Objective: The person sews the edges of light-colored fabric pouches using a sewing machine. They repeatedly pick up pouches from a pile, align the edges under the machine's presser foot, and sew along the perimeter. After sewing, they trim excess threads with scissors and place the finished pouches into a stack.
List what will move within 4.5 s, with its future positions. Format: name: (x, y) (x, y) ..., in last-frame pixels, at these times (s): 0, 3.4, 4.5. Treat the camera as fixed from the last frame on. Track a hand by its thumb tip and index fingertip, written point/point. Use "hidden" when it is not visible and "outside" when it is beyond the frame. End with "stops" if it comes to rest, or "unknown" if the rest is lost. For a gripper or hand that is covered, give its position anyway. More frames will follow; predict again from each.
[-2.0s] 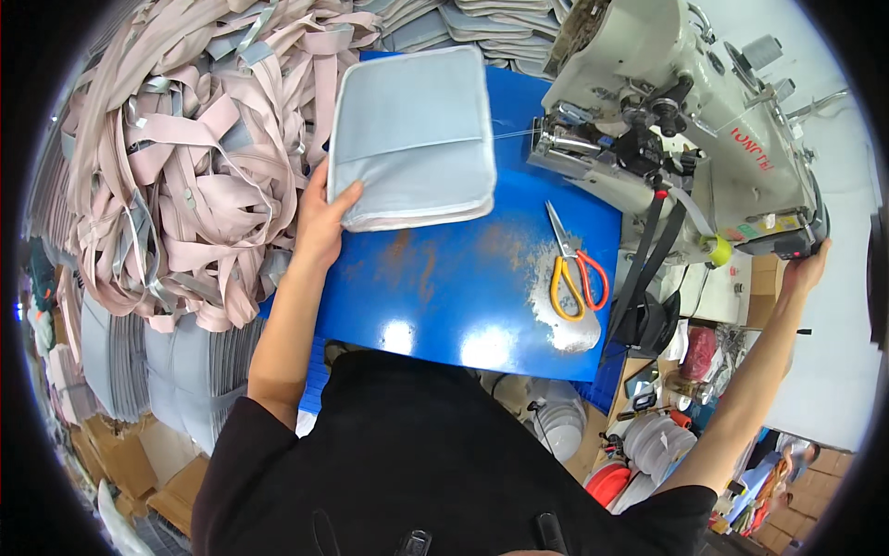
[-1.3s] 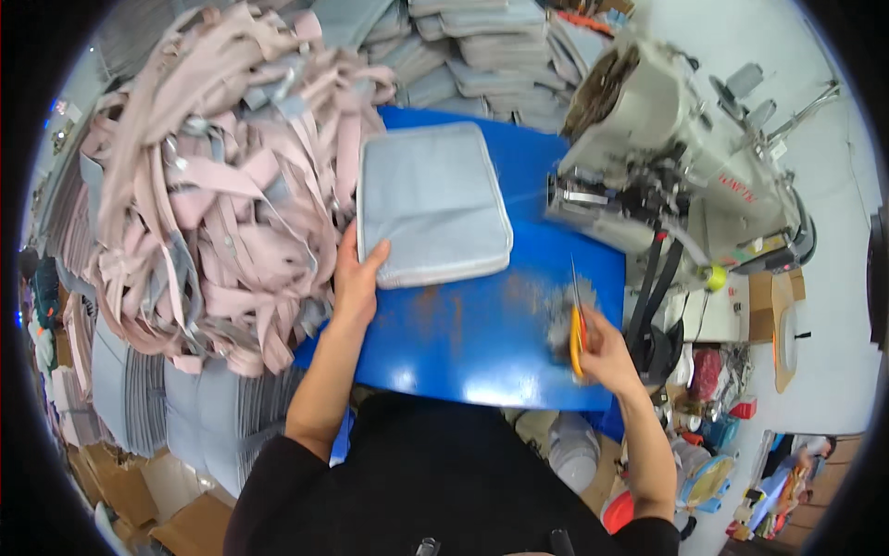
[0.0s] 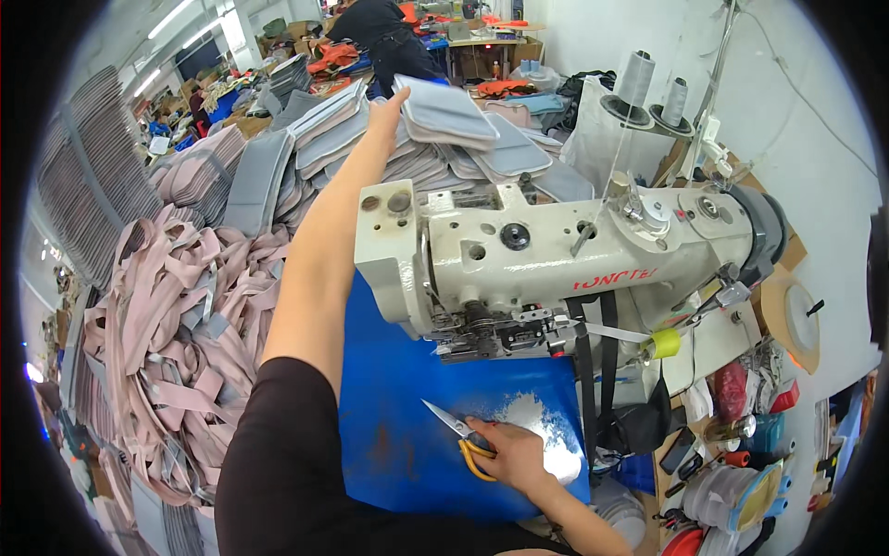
scissors with red and yellow handles: (465, 436) (489, 417) (489, 417)
grey and pink pouch panel: hidden (127, 448) (379, 495)
pink zipper strip: hidden (387, 414) (401, 425)
left hand: (408, 88)/(384, 102) (171, 511)/(159, 473) (345, 468)/(359, 449)
right hand: (470, 450)/(472, 421) (395, 446)/(403, 390) (432, 483)/(412, 465)

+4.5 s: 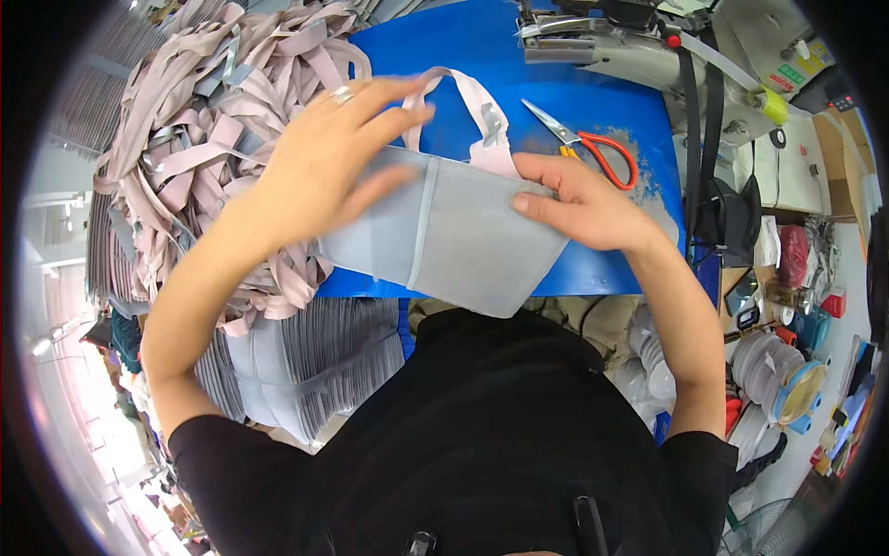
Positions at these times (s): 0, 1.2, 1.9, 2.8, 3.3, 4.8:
grey and pink pouch panel: (442, 229) (431, 218) (433, 315) (430, 228) (431, 229) (456, 121)
pink zipper strip: (479, 122) (465, 162) (475, 214) (464, 159) (458, 162) hidden
left hand: (398, 181)/(420, 150) (358, 145)/(334, 136) (302, 314)/(265, 258) (413, 132)/(398, 122) (404, 135)/(385, 122) (479, 5)/outside
right hand: (517, 207)/(490, 185) (557, 239)/(559, 218) (548, 167)/(548, 119) (496, 211)/(507, 202) (499, 214)/(495, 198) (527, 75)/(515, 70)

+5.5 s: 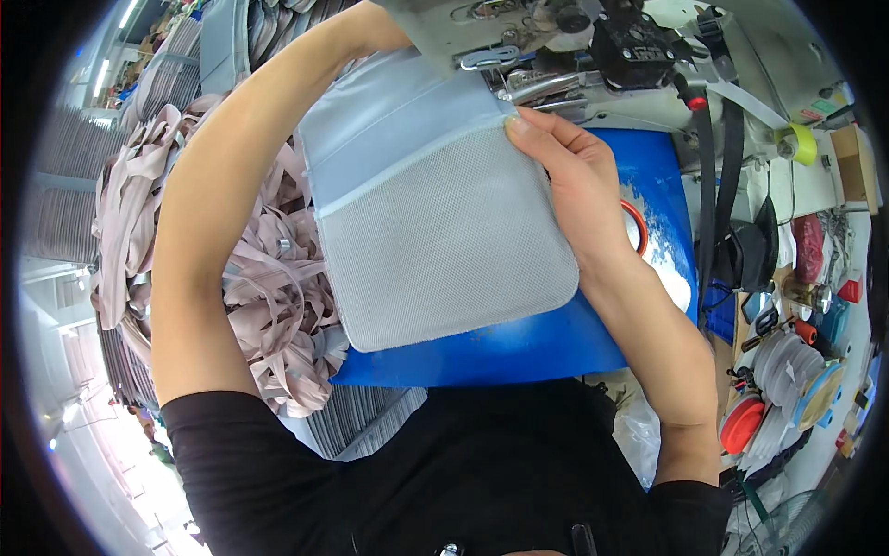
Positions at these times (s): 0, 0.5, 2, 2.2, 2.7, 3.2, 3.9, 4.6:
grey and pink pouch panel: (433, 195) (430, 171) (395, 133) (382, 86) (293, 103) (436, 210) (418, 212) (435, 146)
pink zipper strip: hidden (537, 287) (510, 282) (503, 247) (498, 210) (517, 155) (531, 331) (514, 236)
left hand: (454, 35)/(463, 7) (449, 280)/(492, 205) (383, 235)/(492, 199) (371, 182)/(473, 144) (408, 147)/(472, 107) (516, 166)/(506, 116) (413, 282)/(510, 244) (367, 205)/(425, 148)
right hand: (514, 125)/(497, 121) (520, 118)/(506, 123) (519, 182)/(498, 163) (506, 140)/(488, 128) (502, 135)/(488, 125) (511, 143)/(495, 128) (537, 262)/(515, 230) (510, 211)/(530, 163)

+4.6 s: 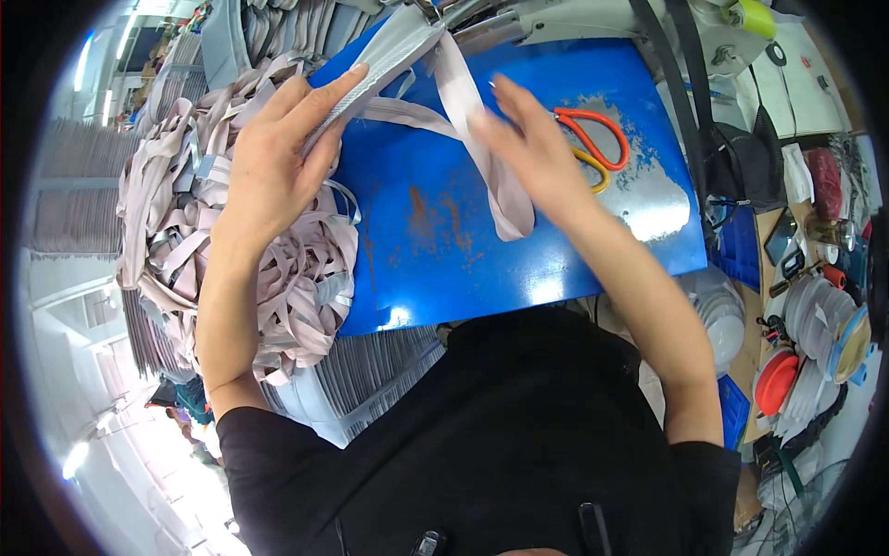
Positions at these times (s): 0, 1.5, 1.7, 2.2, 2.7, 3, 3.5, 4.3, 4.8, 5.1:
grey and pink pouch panel: (378, 69) (392, 179) (456, 181) (412, 144) (370, 75) (379, 43) (356, 126) (393, 98) (388, 88) (402, 100)
pink zipper strip: (483, 153) (489, 158) (470, 67) (502, 254) (457, 163) (433, 122) (457, 128) (467, 123) (466, 137) (485, 108)
left hand: (333, 128)/(366, 69) (439, 90)/(444, 64) (468, 88)/(448, 53) (412, 252)/(477, 196) (372, 157)/(439, 94) (339, 77)/(404, 40) (378, 83)/(408, 42) (439, 179)/(441, 100) (406, 146)/(409, 94) (443, 160)/(466, 118)
right hand: (468, 123)/(493, 89) (456, 68)/(446, 56) (463, 79)/(450, 67) (504, 158)/(485, 131) (469, 97)/(454, 76) (455, 62)/(445, 50) (457, 58)/(448, 51) (489, 164)/(469, 132) (472, 87)/(460, 45) (485, 123)/(484, 82)

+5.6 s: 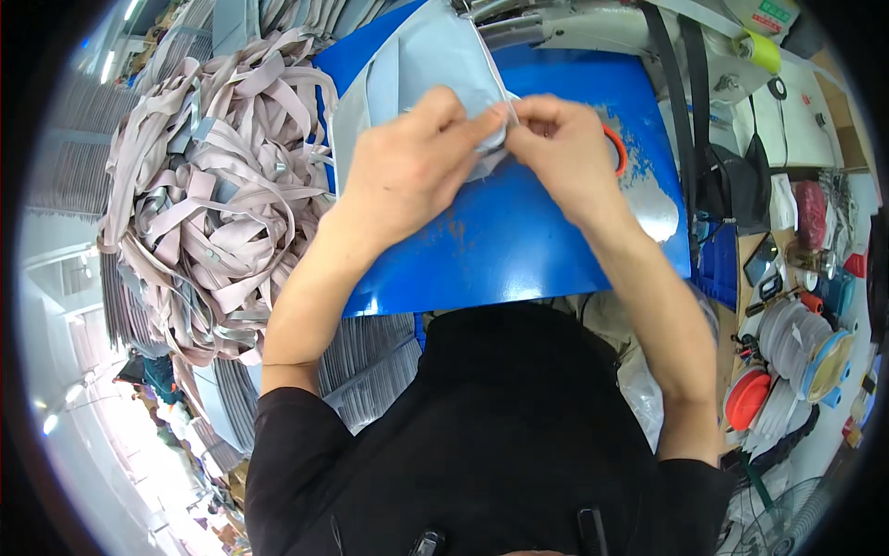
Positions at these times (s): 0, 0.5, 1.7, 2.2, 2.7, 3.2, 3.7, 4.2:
grey and pink pouch panel: (417, 76) (395, 50) (373, 123) (396, 142) (407, 136) (438, 144) (445, 148) (452, 130)
pink zipper strip: (497, 118) (491, 100) (457, 89) (477, 54) (482, 55) hidden hidden hidden
left hand: (463, 150)/(503, 113) (452, 103)/(491, 70) (406, 55)/(450, 28) (432, 56)/(450, 28) (447, 57)/(453, 30) (469, 61)/(463, 34) (461, 93)/(485, 53) (455, 68)/(475, 34)
right hand: (504, 132)/(497, 113) (491, 93)/(481, 87) (472, 62)/(474, 55) (469, 48)/(471, 46) (472, 49)/(469, 47) (484, 84)/(482, 61) (502, 87)/(480, 70) (496, 63)/(472, 53)

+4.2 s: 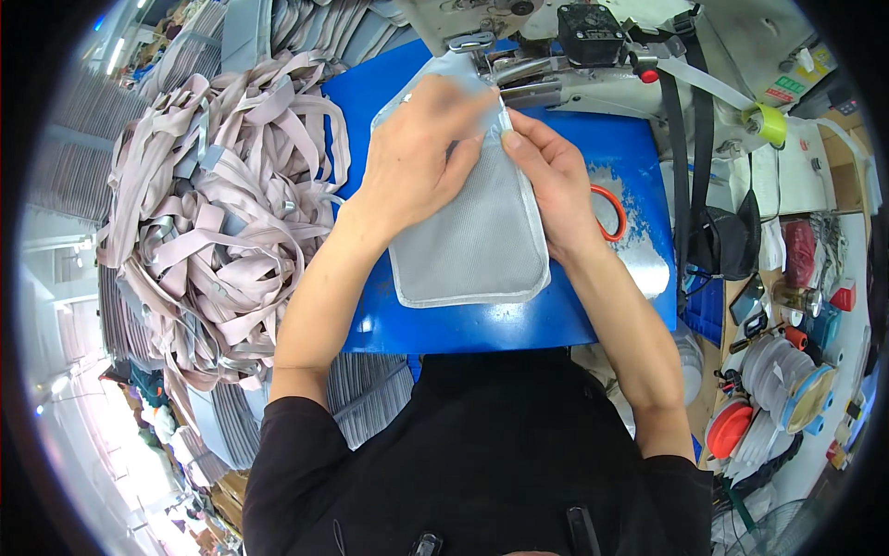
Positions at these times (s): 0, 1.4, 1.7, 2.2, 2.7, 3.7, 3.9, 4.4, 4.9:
scissors with red and yellow handles: (607, 210) (607, 210) (607, 210) (607, 210) (607, 210) (563, 209) (511, 162) (597, 203) (612, 189)
grey and pink pouch panel: (465, 195) (418, 174) (416, 171) (393, 106) (394, 95) (398, 153) (398, 151) (451, 281) (461, 304)
pink zipper strip: hidden hidden hidden (436, 182) (423, 166) (440, 213) (452, 203) (545, 284) (561, 302)
left hand: (472, 131)/(495, 97) (333, 181)/(328, 143) (329, 175)/(323, 138) (317, 92)/(308, 62) (323, 95)/(336, 84) (365, 182)/(354, 169) (362, 179)/(353, 168) (419, 358)/(437, 321) (361, 243)/(362, 237)

